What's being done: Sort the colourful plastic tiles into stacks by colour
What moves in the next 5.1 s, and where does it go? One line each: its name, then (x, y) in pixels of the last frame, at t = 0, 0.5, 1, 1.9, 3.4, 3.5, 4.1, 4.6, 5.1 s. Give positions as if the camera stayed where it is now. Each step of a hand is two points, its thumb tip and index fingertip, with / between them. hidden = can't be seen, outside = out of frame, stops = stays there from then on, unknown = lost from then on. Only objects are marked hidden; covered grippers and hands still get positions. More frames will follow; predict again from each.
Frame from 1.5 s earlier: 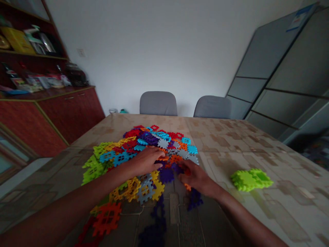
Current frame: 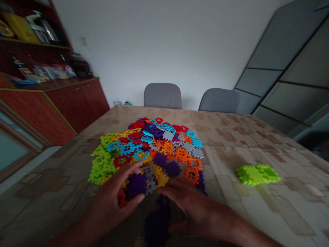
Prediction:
purple square tile: (173, 169) (173, 169) (174, 175) hidden hidden hidden hidden hidden hidden
left hand: (136, 191)/(139, 166) outside/(167, 202) outside/(161, 203) unknown
right hand: (169, 232)/(154, 196) (181, 178)/(171, 166) (178, 185)/(171, 165) outside/(158, 215) (165, 241)/(156, 210) (161, 229)/(155, 212) outside/(152, 210) (161, 241)/(159, 214) outside/(153, 215)

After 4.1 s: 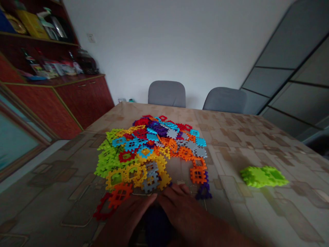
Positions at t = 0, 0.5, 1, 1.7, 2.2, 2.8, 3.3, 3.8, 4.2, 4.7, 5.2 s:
stack of purple tiles: (157, 224) (159, 223) (157, 224) (156, 226) (158, 225) (159, 213) (161, 208) stops
yellow square tile: (164, 180) (164, 180) (164, 180) (164, 180) (164, 180) (164, 180) (170, 167) stops
left hand: (148, 242)/(154, 197) (152, 246)/(155, 206) (150, 245)/(152, 206) outside/(145, 216) (146, 241)/(149, 216) (143, 228)/(154, 197) (149, 227)/(159, 189) (143, 219)/(143, 222) (141, 215)/(145, 219) (141, 223)/(148, 199) (147, 222)/(151, 190)
right hand: (159, 244)/(155, 205) (163, 236)/(162, 209) outside/(156, 210) (152, 224)/(152, 211) outside/(158, 211) (159, 235)/(153, 201) (179, 196)/(166, 183) (176, 217)/(173, 217) (185, 217)/(180, 208) (178, 223)/(176, 215) (159, 236)/(157, 193)

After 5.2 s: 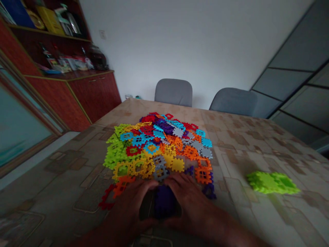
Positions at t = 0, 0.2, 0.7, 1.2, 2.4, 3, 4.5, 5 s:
stack of purple tiles: (165, 201) (166, 201) (166, 201) (166, 201) (166, 201) (167, 202) (246, 149) (246, 157)
left hand: (151, 216)/(155, 185) (153, 214)/(157, 184) (150, 216)/(158, 184) (155, 219)/(163, 184) (147, 218)/(155, 183) (149, 218)/(159, 183) (245, 152)/(242, 143) (246, 159)/(244, 151)
right hand: (163, 229)/(161, 189) (163, 227)/(160, 192) (179, 222)/(167, 185) (177, 218)/(163, 183) (167, 233)/(161, 176) (169, 228)/(162, 178) (249, 158)/(236, 133) (251, 166)/(233, 142)

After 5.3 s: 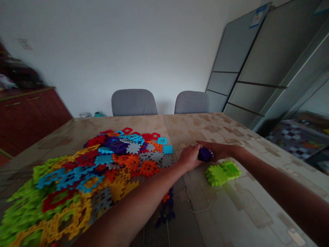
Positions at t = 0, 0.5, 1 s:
left hand: (205, 157)/(203, 149) (189, 156)/(189, 149) (141, 170)/(150, 160)

